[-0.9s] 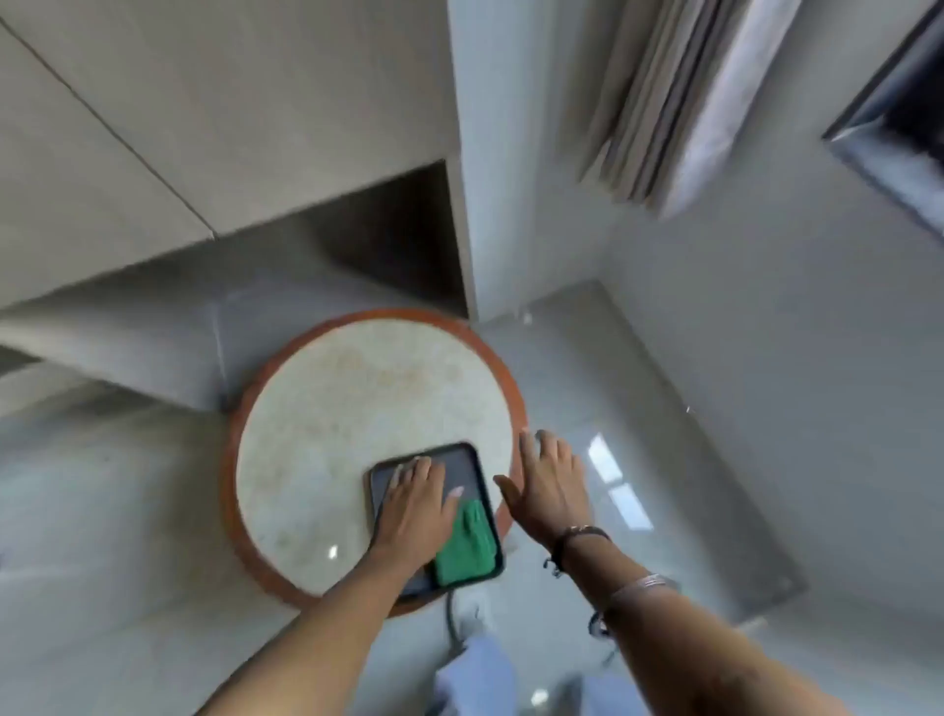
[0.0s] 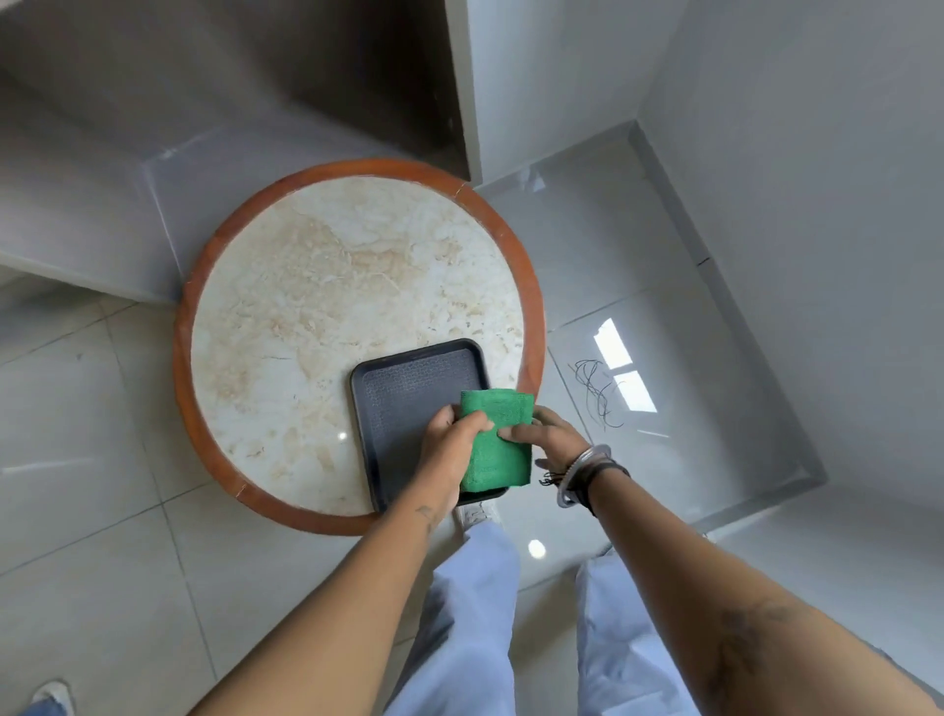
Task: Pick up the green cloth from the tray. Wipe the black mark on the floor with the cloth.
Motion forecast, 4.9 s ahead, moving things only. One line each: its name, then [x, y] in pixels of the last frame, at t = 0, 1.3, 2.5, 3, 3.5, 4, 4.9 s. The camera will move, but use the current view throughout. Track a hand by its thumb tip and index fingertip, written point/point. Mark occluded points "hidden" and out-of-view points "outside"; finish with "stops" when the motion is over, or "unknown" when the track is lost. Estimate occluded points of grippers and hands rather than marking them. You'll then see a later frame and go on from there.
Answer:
green cloth: [496, 438] [606, 419] [649, 374] [665, 358] [631, 356] [604, 364] [594, 368]
left hand: [498, 425]/[494, 418] [556, 445]/[551, 386] stops
right hand: [505, 433]/[501, 419] [582, 452]/[593, 419] [616, 379]/[637, 370] [628, 370]/[649, 359] [606, 374]/[616, 357] [593, 386]/[597, 358] [579, 401]/[584, 375]

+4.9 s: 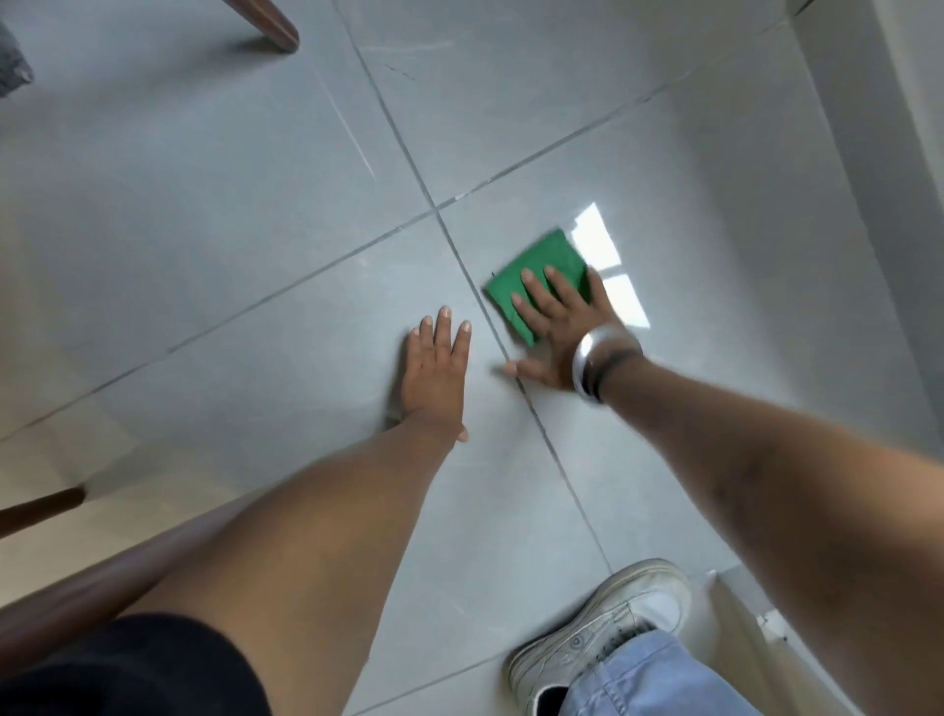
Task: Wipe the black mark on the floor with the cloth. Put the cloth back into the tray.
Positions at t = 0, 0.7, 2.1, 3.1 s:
green cloth: [540, 283] [563, 324] [673, 331] hidden
left hand: [464, 434]/[460, 320] [463, 433]/[458, 317] [533, 421]/[500, 361] unknown
right hand: [509, 361]/[525, 299] [542, 413]/[548, 341] [665, 346]/[665, 344] unknown

